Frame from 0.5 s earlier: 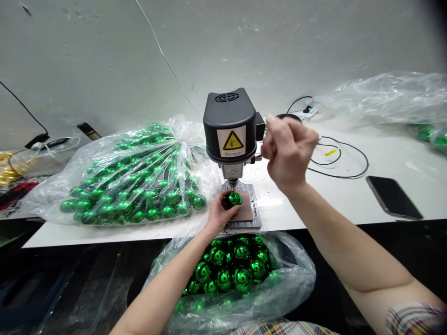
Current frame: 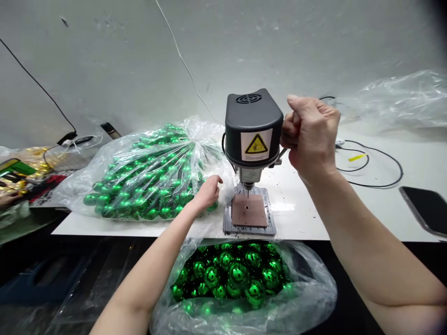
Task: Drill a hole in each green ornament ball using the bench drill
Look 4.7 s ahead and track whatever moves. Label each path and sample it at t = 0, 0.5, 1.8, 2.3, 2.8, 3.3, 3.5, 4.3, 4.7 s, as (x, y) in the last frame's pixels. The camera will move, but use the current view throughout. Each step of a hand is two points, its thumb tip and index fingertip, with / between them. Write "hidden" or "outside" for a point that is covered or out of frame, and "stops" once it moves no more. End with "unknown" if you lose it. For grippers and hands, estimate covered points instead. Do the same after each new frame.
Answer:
drill press feed lever: (283, 152) (282, 150) (286, 152) (286, 153) (285, 165) (284, 171) (288, 165) (283, 152) (283, 151)
green ornament ball: hidden hidden (240, 201) (249, 202) (250, 203) (250, 203) (250, 204) (230, 248) (230, 248)
left hand: (215, 188)/(223, 187) (217, 167)/(214, 163) (243, 207)/(235, 193) (255, 212)/(247, 195) (255, 212)/(246, 195) (255, 212)/(246, 195) (255, 211)/(246, 194) (220, 170)/(218, 163) unknown
right hand: (288, 93)/(301, 126) (287, 94)/(299, 128) (286, 93)/(300, 120) (301, 77)/(302, 121) (301, 153)/(304, 186) (285, 190)/(307, 211) (294, 160)/(302, 189) (287, 97)/(297, 128) (287, 94)/(298, 126)

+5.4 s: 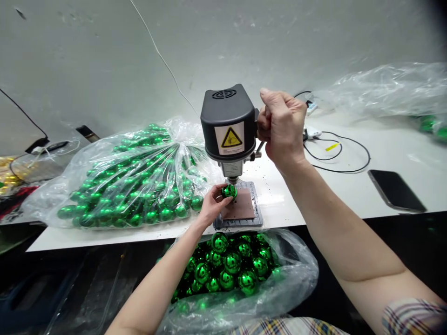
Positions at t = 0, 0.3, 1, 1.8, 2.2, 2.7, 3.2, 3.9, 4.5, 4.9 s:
drill press feed lever: (261, 146) (261, 146) (259, 159) (259, 155) (256, 148) (257, 148) (260, 149) (261, 149) stops
green ornament ball: (229, 192) (233, 196) (237, 198) (236, 197) (286, 252) stops
green ornament ball: hidden hidden hidden hidden hidden hidden (198, 178) (218, 204) (230, 197) (235, 200)
left hand: (233, 197)/(227, 186) (238, 204)/(231, 188) (242, 206)/(234, 191) (242, 205)/(232, 191) (202, 180)/(207, 181) (207, 184)/(200, 184) (203, 183)/(202, 178) (217, 202)/(217, 195) (235, 203)/(227, 191) (240, 207)/(235, 193)
right hand: (261, 80)/(269, 115) (267, 73)/(271, 116) (269, 149)/(282, 178) (266, 128)/(274, 161) (259, 99)/(271, 130) (260, 96)/(271, 130) (261, 92)/(272, 130) (267, 84)/(274, 128) (273, 79)/(276, 127) (272, 76)/(281, 126)

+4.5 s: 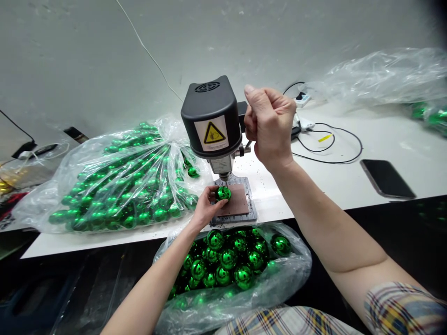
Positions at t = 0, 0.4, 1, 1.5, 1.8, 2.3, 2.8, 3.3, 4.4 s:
drill press feed lever: (249, 143) (249, 144) (245, 145) (245, 153) (245, 152) (245, 140) (246, 139) stops
green ornament ball: (223, 194) (228, 197) (229, 194) (229, 194) (229, 194) (235, 244) hidden hidden hidden
green ornament ball: (193, 172) (193, 172) (193, 172) (193, 172) (193, 172) (193, 172) (184, 164) (216, 196) (228, 193)
left hand: (228, 200)/(220, 188) (233, 203)/(228, 189) (236, 201)/(228, 187) (236, 201)/(227, 186) (235, 201)/(224, 188) (205, 187)/(206, 192) (190, 163)/(186, 159) (219, 197)/(216, 187) (236, 199)/(228, 184)
right hand: (250, 69)/(261, 121) (248, 66)/(264, 120) (246, 82)/(263, 129) (251, 155)/(271, 178) (251, 151)/(269, 177) (236, 74)/(255, 108) (238, 76)/(253, 106) (237, 69)/(252, 103) (236, 72)/(253, 104)

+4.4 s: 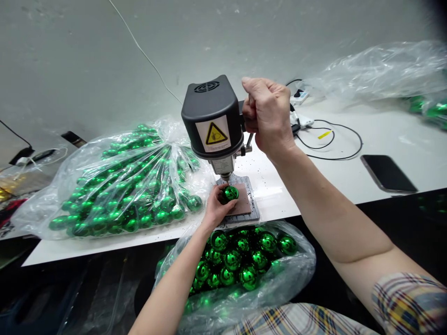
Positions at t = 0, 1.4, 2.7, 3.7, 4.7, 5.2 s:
drill press feed lever: (250, 140) (250, 156) (246, 140) (248, 143) (250, 158) (247, 140)
green ornament ball: hidden hidden (183, 165) (230, 193) (230, 193) (227, 236)
left hand: (238, 199)/(229, 184) (237, 200)/(228, 185) (191, 162)/(186, 160) (235, 201)/(226, 187) (236, 200)/(227, 188) (220, 219)/(216, 210)
right hand: (236, 71)/(253, 103) (251, 176)/(274, 192) (241, 83)/(257, 117) (247, 74)/(262, 120) (252, 168)/(274, 187) (237, 74)/(254, 105)

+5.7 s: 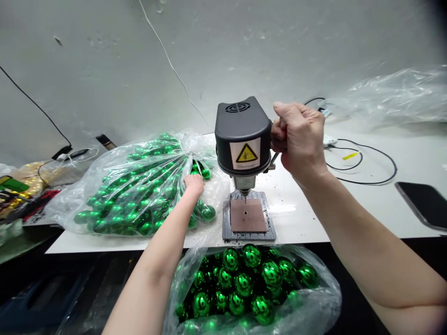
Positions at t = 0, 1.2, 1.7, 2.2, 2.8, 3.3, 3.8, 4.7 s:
drill press feed lever: (275, 157) (278, 158) (284, 157) (287, 156) (284, 157) (281, 157) (282, 157) (277, 172)
green ornament ball: hidden (254, 189) (262, 178) (251, 190) (235, 208) (233, 211) (243, 208) (247, 208)
left hand: (205, 184)/(201, 181) (224, 207)/(219, 207) (295, 187)/(292, 176) unknown
right hand: (273, 103)/(289, 129) (277, 92)/(291, 128) (285, 81)/(288, 127) (283, 83)/(287, 125) (281, 80)/(291, 123) (273, 97)/(291, 124) (273, 96)/(291, 124) (287, 164)/(305, 191)

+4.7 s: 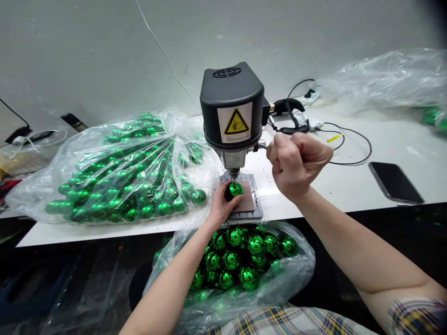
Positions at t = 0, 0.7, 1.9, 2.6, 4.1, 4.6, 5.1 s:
drill press feed lever: (265, 146) (266, 140) (264, 129) (264, 133) (266, 150) (269, 138) (264, 133)
green ornament ball: hidden hidden hidden (222, 190) (237, 191) (236, 191) (196, 239)
right hand: (277, 135)/(293, 165) (268, 95)/(285, 126) (261, 54)/(276, 93) (264, 54)/(274, 88) (269, 157)/(290, 178) (283, 90)/(282, 134) (271, 65)/(279, 106)

